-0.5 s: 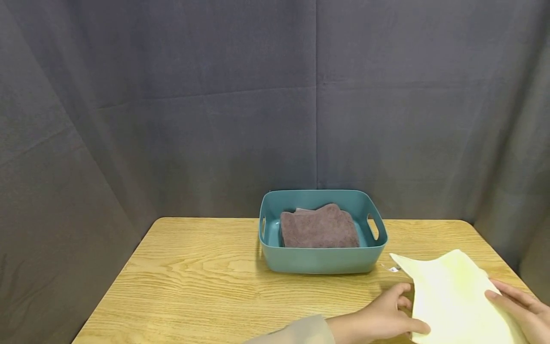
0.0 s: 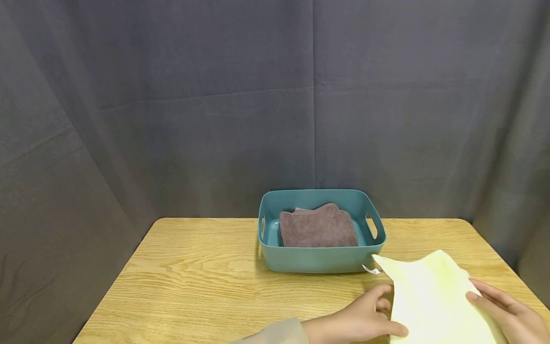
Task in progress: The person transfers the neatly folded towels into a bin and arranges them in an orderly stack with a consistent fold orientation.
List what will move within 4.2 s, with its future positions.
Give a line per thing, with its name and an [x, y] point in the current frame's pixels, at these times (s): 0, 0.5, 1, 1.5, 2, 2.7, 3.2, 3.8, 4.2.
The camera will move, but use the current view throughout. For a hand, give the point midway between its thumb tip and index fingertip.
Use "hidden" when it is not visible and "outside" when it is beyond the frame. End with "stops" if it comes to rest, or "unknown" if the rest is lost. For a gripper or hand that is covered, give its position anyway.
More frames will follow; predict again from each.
pale yellow folded towel: [439, 306] [425, 305] [411, 305] [398, 307] [385, 308] [363, 303] [351, 301] [344, 296] [342, 285]
left hand: [392, 298] [377, 299] [363, 301] [354, 303] [342, 304] [325, 302] [313, 300] [308, 297] [305, 285]

